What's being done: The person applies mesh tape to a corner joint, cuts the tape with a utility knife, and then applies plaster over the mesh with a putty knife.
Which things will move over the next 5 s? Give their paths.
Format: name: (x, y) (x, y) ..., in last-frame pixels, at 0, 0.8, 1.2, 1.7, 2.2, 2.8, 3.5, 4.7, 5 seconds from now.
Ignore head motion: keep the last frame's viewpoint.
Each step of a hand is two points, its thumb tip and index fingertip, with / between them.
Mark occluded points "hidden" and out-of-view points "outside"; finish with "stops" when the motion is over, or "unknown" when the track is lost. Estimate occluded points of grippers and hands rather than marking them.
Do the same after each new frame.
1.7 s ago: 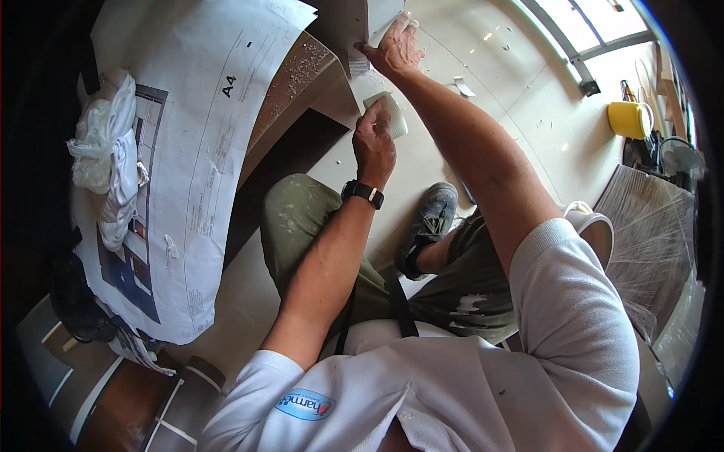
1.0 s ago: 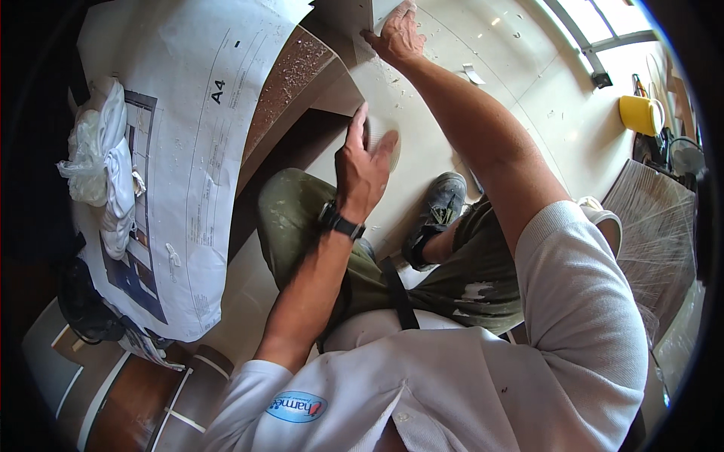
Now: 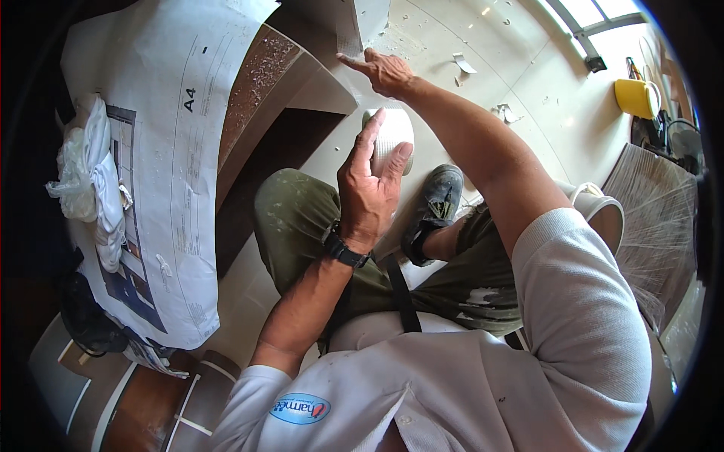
white mesh tape roll: (390, 140) (380, 106) (377, 103) (376, 101) (373, 102) (373, 101) (368, 101) (378, 86) (382, 83)
black utility knife: (461, 163) (461, 163) (461, 163) (461, 163) (461, 163) (461, 163) (461, 163) (396, 72) hidden
left hand: (407, 146)/(380, 113) (402, 113)/(381, 85) (392, 105)/(376, 82) (388, 99)/(371, 77) (382, 100)/(366, 79) (379, 100)/(363, 79) (374, 102)/(364, 83) (379, 87)/(370, 69) (383, 83)/(374, 65)
right hand: (371, 67)/(339, 55) (363, 60)/(344, 51) (360, 60)/(345, 56) (350, 63)/(367, 57) (352, 71)/(339, 58) (348, 64)/(363, 60) (355, 69)/(354, 62) (401, 88)/(396, 67) (387, 85)/(375, 65)

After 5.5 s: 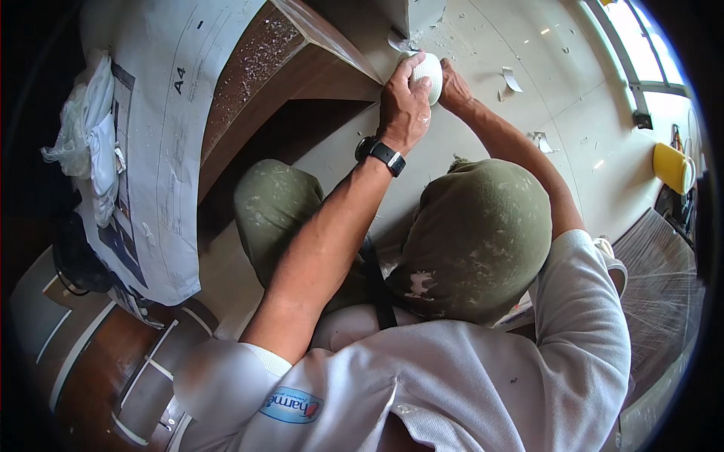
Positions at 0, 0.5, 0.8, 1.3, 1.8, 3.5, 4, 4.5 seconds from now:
white mesh tape roll: (427, 78) (429, 77) (421, 84) (408, 142) (304, 255) (307, 257) (316, 243) (363, 281)
black utility knife: hidden hidden (426, 57) (424, 56) (467, 98) (486, 115) (476, 105) (515, 130)
left hand: (428, 78)/(422, 56) (431, 75)/(425, 54) (423, 80)/(419, 63) (394, 157)/(402, 135) (256, 263)/(270, 246) (262, 258)/(278, 229) (276, 230)/(306, 196) (339, 258)/(363, 218)
right hand: (423, 78)/(416, 53) (424, 77)/(415, 56) (425, 75)/(417, 51) (435, 74)/(421, 50) (480, 113)/(476, 92) (425, 13)/outside (482, 134)/(488, 113) (508, 150)/(518, 143)

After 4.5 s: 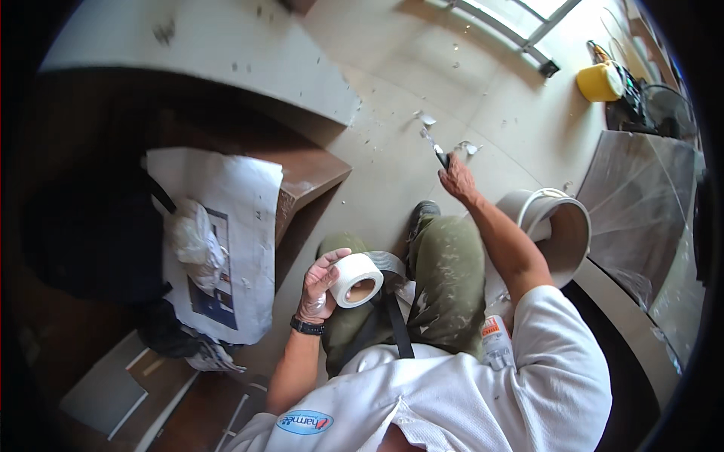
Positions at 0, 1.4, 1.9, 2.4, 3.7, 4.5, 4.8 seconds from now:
white mesh tape roll: (355, 280) (275, 270) (399, 289) hidden hidden hidden hidden
black utility knife: (440, 154) (621, 80) hidden hidden hidden hidden hidden
left hand: (336, 270)/(346, 251) (266, 231)/(266, 235) (399, 257)/(370, 275) (501, 188)/(480, 230) (289, 49)/(284, 187) (514, 171)/(498, 183) (546, 184)/(535, 190)
right hand: (442, 170)/(448, 160) (610, 91)/(619, 111) unknown

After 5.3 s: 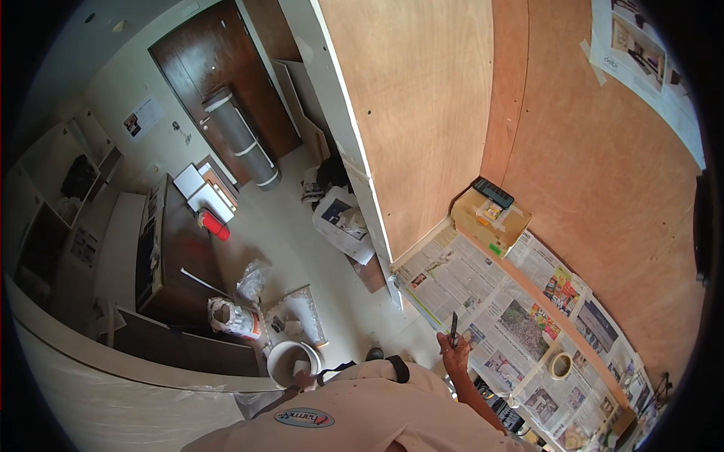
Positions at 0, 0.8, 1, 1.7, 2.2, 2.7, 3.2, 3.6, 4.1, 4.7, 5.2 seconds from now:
black utility knife: (454, 330) (372, 233) (353, 220) (370, 258) (408, 353) (415, 348) (416, 359) (417, 352) (419, 352) (376, 319) (326, 295)
left hand: (317, 382)/(317, 379) (303, 394)/(301, 393) (301, 393)/(295, 395) (296, 374)/(290, 378) (296, 391)/(291, 394) (304, 388)/(295, 384) (302, 393)/(299, 395) (310, 389)/(308, 389) (318, 397)/(310, 393) (293, 361)/(292, 358) (279, 360)/(273, 361)
right hand: (440, 335)/(445, 346) (373, 230)/(381, 192) (365, 222)/(369, 183) (377, 269)/(377, 243) (402, 358)/(403, 349) (410, 354)/(410, 345) (413, 365)/(413, 357) (409, 361)/(413, 351) (412, 361)/(415, 352) (373, 330)/(378, 321) (329, 304)/(331, 297)

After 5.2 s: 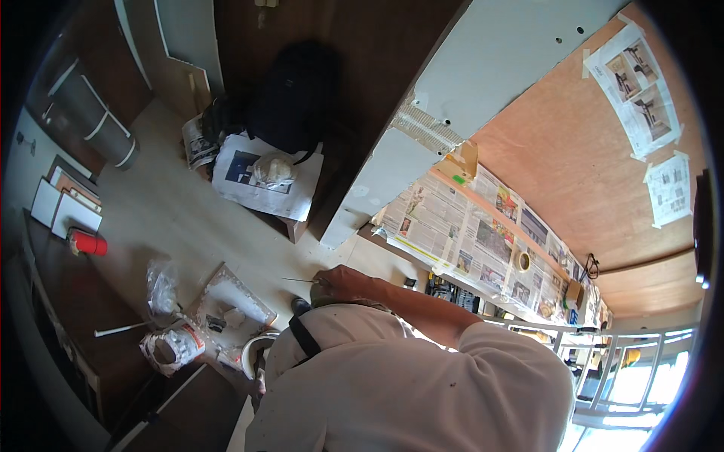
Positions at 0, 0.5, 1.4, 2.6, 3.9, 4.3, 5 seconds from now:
white mesh tape roll: hidden hidden (193, 295) (96, 185) (37, 210) (35, 233) (32, 276)
black utility knife: (311, 281) (413, 164) (242, 239) (97, 159) (28, 197) (21, 219) (25, 275)
left hand: (256, 366)/(249, 371) (247, 362)/(239, 361) (194, 301)/(190, 294) (100, 183)/(102, 184) (40, 198)/(41, 207) (37, 227)/(37, 229) (33, 262)/(34, 274)
right hand: (323, 291)/(316, 281) (382, 169)/(377, 152) (236, 259)/(230, 242) (88, 173)/(94, 173) (26, 207)/(28, 208) (21, 230)/(23, 232) (28, 283)/(30, 284)

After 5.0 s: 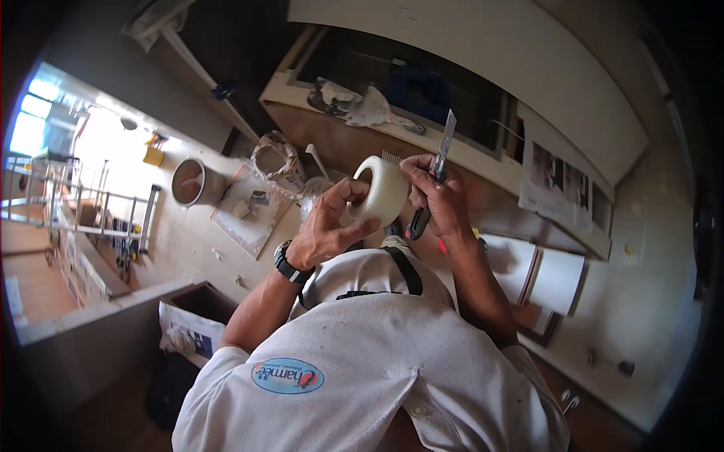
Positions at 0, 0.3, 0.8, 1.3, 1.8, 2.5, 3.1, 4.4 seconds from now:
white mesh tape roll: (379, 191) (379, 161) (380, 166) (362, 162) (339, 178) (292, 200) (287, 214) (314, 188)
black utility knife: (434, 177) (430, 140) (424, 143) (416, 155) (392, 179) (361, 183) (340, 180) (384, 120)
left hand: (378, 223)/(372, 197) (383, 182)/(365, 156) (387, 173)/(368, 149) (372, 180)/(362, 168) (352, 194)/(344, 186) (296, 204)/(292, 200) (296, 219)/(267, 190) (304, 182)/(286, 179)
right hand: (407, 166)/(405, 167) (401, 142)/(394, 143) (397, 172)/(392, 158) (388, 181)/(386, 167) (366, 196)/(361, 180) (326, 198)/(333, 189) (305, 207)/(304, 174) (375, 102)/(356, 100)

